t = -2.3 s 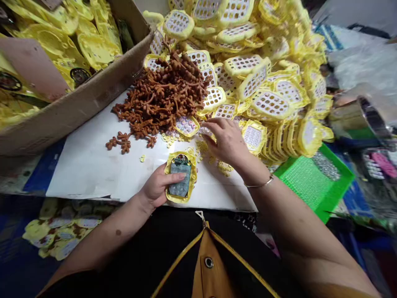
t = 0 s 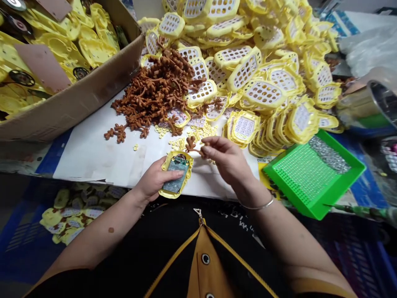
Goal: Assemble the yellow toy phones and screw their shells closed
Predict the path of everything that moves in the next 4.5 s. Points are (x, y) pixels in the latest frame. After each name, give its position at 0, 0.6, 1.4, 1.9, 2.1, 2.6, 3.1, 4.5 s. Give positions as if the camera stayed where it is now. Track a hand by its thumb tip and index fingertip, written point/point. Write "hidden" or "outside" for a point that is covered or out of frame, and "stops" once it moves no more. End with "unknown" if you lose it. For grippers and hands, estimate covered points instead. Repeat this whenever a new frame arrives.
yellow toy phone back shell with circuit board: (176, 175) (179, 175) (180, 181) (180, 181) (179, 183) (179, 171) (198, 165) (183, 158)
brown plastic antler: (191, 145) (185, 145) hidden hidden hidden (181, 142) (203, 131) (183, 124)
brown plastic antler: hidden hidden (189, 152) (189, 155) (190, 155) (197, 148) (221, 139) (199, 129)
yellow front shell with white keypad: (243, 127) (243, 127) (243, 127) (243, 127) (243, 127) (244, 125) (216, 158) (207, 167)
left hand: (186, 173)/(183, 162) (190, 174)/(186, 162) (190, 183)/(189, 174) (191, 183)/(188, 175) (189, 187)/(188, 177) (189, 170)/(189, 161) (208, 162)/(210, 154) (186, 134)/(197, 141)
right hand: (205, 147)/(204, 140) (199, 150)/(201, 146) (187, 155)/(187, 150) (190, 158)/(190, 159) (186, 158)/(189, 159) (245, 140)/(240, 142) (215, 184)/(210, 181) (215, 174)/(202, 156)

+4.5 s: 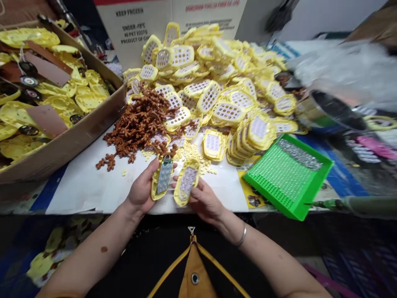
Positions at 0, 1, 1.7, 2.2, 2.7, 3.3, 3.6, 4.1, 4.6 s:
yellow toy phone back shell with circuit board: (162, 177) (179, 170) (178, 185) (186, 179) (192, 184) (188, 188) (183, 188) (187, 189) (180, 200)
brown plastic antler: (159, 149) (185, 150) (161, 171) (174, 164) hidden hidden hidden hidden hidden
brown plastic antler: (173, 151) (188, 156) (177, 167) (195, 164) (203, 185) hidden hidden hidden hidden
yellow front shell with white keypad: (187, 182) (187, 172) (182, 194) (189, 190) hidden hidden hidden hidden hidden
left hand: (161, 157)/(174, 160) (183, 169)/(180, 154) (180, 176)/(181, 171) (183, 180)/(182, 172) (184, 191)/(191, 187) (182, 195)/(190, 185) (176, 194)/(181, 183) (178, 197)/(189, 187) (174, 203)/(184, 196)
right hand: (189, 188)/(183, 173) (174, 192)/(176, 169) (184, 188)/(179, 188) (194, 186)/(188, 176) (192, 187)/(194, 185) (189, 191)/(188, 183) (191, 189)/(190, 178) (186, 193)/(187, 189) (180, 201)/(177, 196)

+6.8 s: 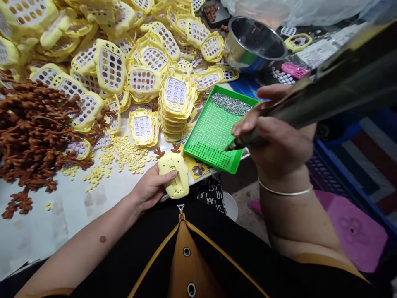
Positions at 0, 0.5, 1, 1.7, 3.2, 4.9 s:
yellow toy phone back shell with circuit board: (174, 175) (172, 171) (172, 172) (171, 176) (172, 175) (168, 187)
electric screwdriver: (316, 95) hidden hidden (253, 137) (262, 110) (238, 161)
left hand: (180, 172)/(179, 163) (178, 168)/(179, 159) (176, 167)/(178, 158) (178, 171)/(179, 160) (178, 169)/(180, 160) (178, 179)/(179, 172)

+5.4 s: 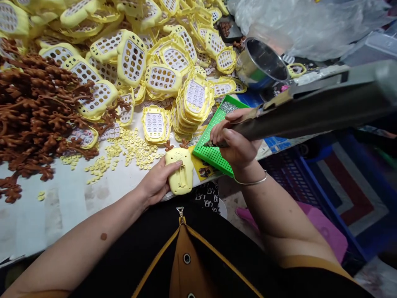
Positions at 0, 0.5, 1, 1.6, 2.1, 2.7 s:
electric screwdriver: (304, 109) (285, 111) (306, 214) (292, 216) (286, 120) (281, 114)
right hand: (224, 133)/(228, 119) (213, 133)/(216, 121) (246, 219)/(252, 211) (207, 215)/(218, 213) (235, 137)/(242, 127) (221, 135)/(223, 123)

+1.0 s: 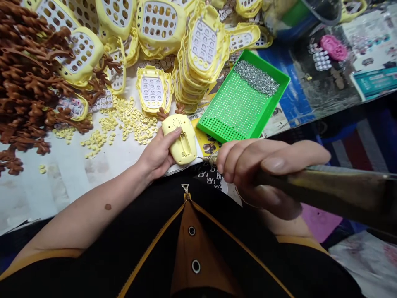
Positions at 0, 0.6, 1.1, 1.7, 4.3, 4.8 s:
yellow toy phone back shell with circuit board: (180, 139) (181, 141) (180, 139) (180, 138) (126, 161) (120, 175)
electric screwdriver: (323, 189) (304, 191) (326, 71) (320, 63) outside outside
left hand: (184, 129)/(179, 118) (190, 137)/(183, 126) stops
right hand: (258, 193)/(272, 183) (207, 188)/(221, 186) (255, 87)/(268, 71) (233, 91)/(237, 74) (133, 187)/(130, 173) (129, 206)/(121, 184)

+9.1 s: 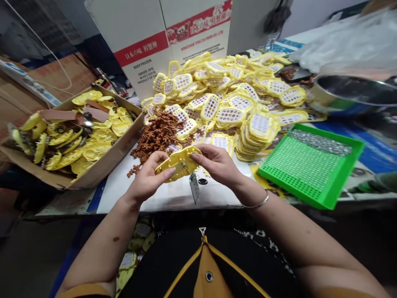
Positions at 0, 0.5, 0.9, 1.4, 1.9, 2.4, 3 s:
yellow toy phone back shell: (179, 162) (172, 180) (159, 181) (160, 185) (176, 190) (175, 187) (173, 187)
green circuit board with wired speaker: (194, 188) (196, 197) (188, 198) (182, 191) hidden hidden (186, 216)
left hand: (175, 170)/(169, 162) (153, 180)/(179, 170) (139, 184)/(168, 167) (147, 195)/(163, 171) (168, 193)/(184, 187) (168, 189)/(182, 176) (164, 195)/(184, 177)
right hand: (189, 155)/(183, 151) (201, 168)/(188, 174) (194, 182)/(186, 187) (198, 180)/(194, 174) (198, 193)/(184, 195) (192, 181)/(187, 175) (198, 183)/(195, 179)

